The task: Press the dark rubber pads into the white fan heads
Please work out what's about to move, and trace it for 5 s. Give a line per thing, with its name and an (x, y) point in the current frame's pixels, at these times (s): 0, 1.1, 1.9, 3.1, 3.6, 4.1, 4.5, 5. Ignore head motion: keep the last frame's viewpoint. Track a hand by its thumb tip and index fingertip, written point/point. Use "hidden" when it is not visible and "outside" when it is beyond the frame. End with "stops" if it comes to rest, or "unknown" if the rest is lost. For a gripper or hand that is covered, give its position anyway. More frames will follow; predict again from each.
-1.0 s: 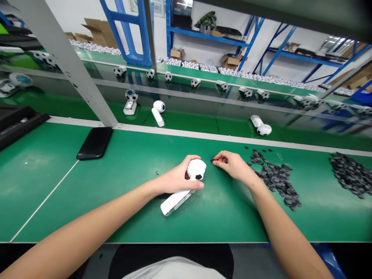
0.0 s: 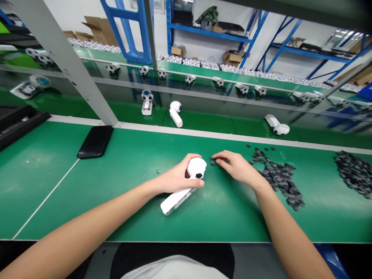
white handheld fan: (186, 185) (193, 161) (191, 164) (193, 164) (192, 159) stops
left hand: (204, 184)/(202, 159) (204, 174)/(201, 146) (208, 177)/(201, 152) (203, 178)/(198, 150) (201, 175)/(195, 152) stops
right hand: (217, 161)/(211, 160) (209, 165)/(213, 168) (198, 171)/(207, 175) (225, 153)/(223, 150) (221, 155)/(221, 154) (213, 162)/(213, 162) (221, 156)/(217, 157) (220, 164)/(215, 163)

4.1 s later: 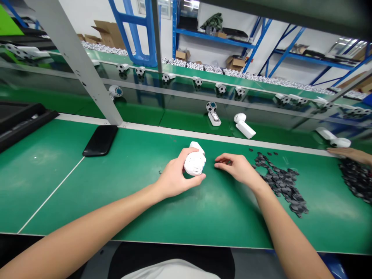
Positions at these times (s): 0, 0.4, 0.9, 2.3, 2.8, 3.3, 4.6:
white handheld fan: (195, 160) (196, 160) (195, 161) (192, 156) (193, 157) (187, 150) (189, 154)
dark rubber pad: hidden (219, 165) (219, 165) (200, 170) (198, 172) hidden hidden
left hand: (203, 177)/(199, 154) (204, 178)/(199, 154) (204, 178)/(199, 154) (202, 180)/(201, 153) (205, 177)/(199, 155) (197, 159)/(191, 146) (201, 171)/(196, 155)
right hand: (216, 164)/(215, 164) (224, 159)/(220, 160) (222, 166)/(218, 165) (200, 173)/(204, 176) (199, 172)/(205, 168) (263, 162)/(264, 152) (226, 149)/(229, 158)

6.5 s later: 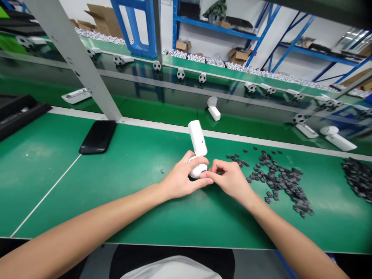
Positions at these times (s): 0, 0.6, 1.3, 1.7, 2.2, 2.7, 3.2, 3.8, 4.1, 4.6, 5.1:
white handheld fan: (198, 151) (203, 148) (189, 143) (199, 153) (208, 157) (207, 146) (199, 139) (203, 90) (215, 104) stops
white handheld fan: (78, 95) (78, 95) (78, 95) (78, 95) (78, 95) (78, 95) (78, 95) (78, 95) (129, 92) (184, 89) (180, 162)
dark rubber pad: hidden (230, 154) (216, 159) (206, 171) hidden hidden hidden hidden hidden hidden hidden
left hand: (211, 182)/(209, 165) (200, 163)/(200, 162) (202, 171)/(195, 144) (204, 178)/(204, 161) (201, 179)/(204, 164) (206, 170)/(203, 162) (193, 154)/(194, 153) (194, 111)/(183, 115) (177, 98)/(172, 94) (183, 97)/(179, 94) (182, 138)/(187, 163)
right hand: (202, 174)/(214, 180) (231, 154)/(228, 155) (217, 161)/(218, 162) (208, 171)/(210, 175) (202, 174)/(204, 176) (230, 154)/(225, 160) (234, 157)/(233, 158) (237, 150)/(234, 153) (236, 149)/(233, 152) (246, 144)/(241, 148) (228, 153)/(224, 155)

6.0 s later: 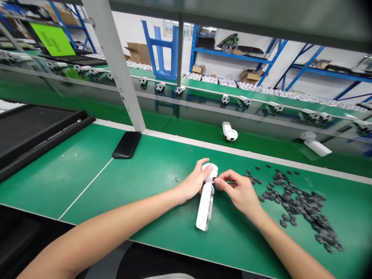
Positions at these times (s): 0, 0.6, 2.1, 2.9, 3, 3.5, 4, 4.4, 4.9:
white handheld fan: (207, 195) (211, 194) (219, 174) (222, 178) (223, 179) (224, 182) (206, 165) (217, 176) (214, 171)
dark rubber pad: hidden hidden (228, 184) hidden hidden hidden (206, 174) hidden hidden
dark rubber pad: hidden hidden hidden hidden hidden hidden hidden (252, 173) (219, 188)
left hand: (214, 166)/(211, 163) (224, 183)/(213, 169) (223, 188)/(218, 160) (232, 199)/(224, 166) (231, 197)/(225, 166) (232, 201)/(227, 171) (214, 176)/(206, 154) (216, 196)/(217, 170) (215, 191)/(218, 167)
right hand: (216, 180)/(218, 183) (216, 180)/(218, 181) (229, 187)/(231, 190) (222, 187)/(229, 169) (222, 185)/(227, 166) (224, 192)/(227, 174) (251, 170)/(252, 170) (249, 173)/(246, 171) (219, 190)/(220, 194)

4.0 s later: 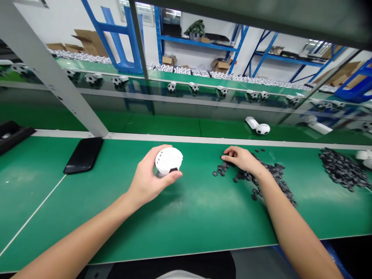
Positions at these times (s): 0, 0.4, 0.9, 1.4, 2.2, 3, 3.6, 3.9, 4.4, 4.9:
white handheld fan: (169, 162) (186, 170) (184, 166) (183, 165) (173, 161) (182, 154) (187, 157) (179, 152) (177, 153) (175, 152)
dark rubber pad: hidden (224, 159) (192, 181) (189, 182) hidden hidden hidden hidden hidden hidden
dark rubber pad: hidden hidden hidden hidden (223, 167) (190, 179) hidden hidden hidden hidden
left hand: (182, 171)/(172, 150) (189, 190)/(188, 163) (189, 185)/(189, 160) (198, 190)/(189, 161) (181, 169)/(177, 154) (193, 190)/(193, 166) (197, 188)/(195, 173) (185, 172)/(186, 167) (184, 174)/(173, 144) (183, 173)/(171, 144)
right hand: (224, 156)/(225, 156) (221, 160)/(219, 157) (192, 183)/(194, 186) (187, 183)/(198, 187) (225, 165)/(224, 167) (189, 181)/(194, 183) (190, 179)/(196, 185) (215, 164)/(214, 168) (212, 173)/(214, 173) (218, 170)/(218, 165)

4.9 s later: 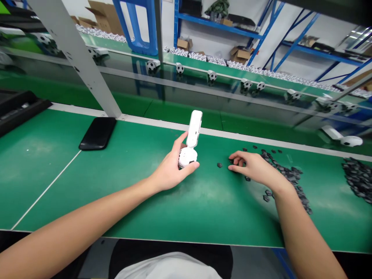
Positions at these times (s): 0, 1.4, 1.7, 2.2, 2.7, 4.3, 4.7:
white handheld fan: (191, 141) (194, 145) (195, 145) (193, 143) (208, 151) (160, 92) (163, 102)
dark rubber pad: hidden hidden hidden (235, 154) (207, 169) hidden hidden
left hand: (198, 164)/(188, 132) (199, 166)/(191, 137) (200, 167)/(191, 137) (200, 168)/(191, 139) (203, 176)/(201, 154) (171, 107)/(163, 108) (166, 107)/(155, 97)
right hand: (231, 166)/(231, 161) (240, 158)/(239, 159) (237, 152)/(237, 155) (237, 154)/(234, 154) (208, 171)/(206, 171) (252, 147)/(246, 149) (262, 165)/(263, 163)

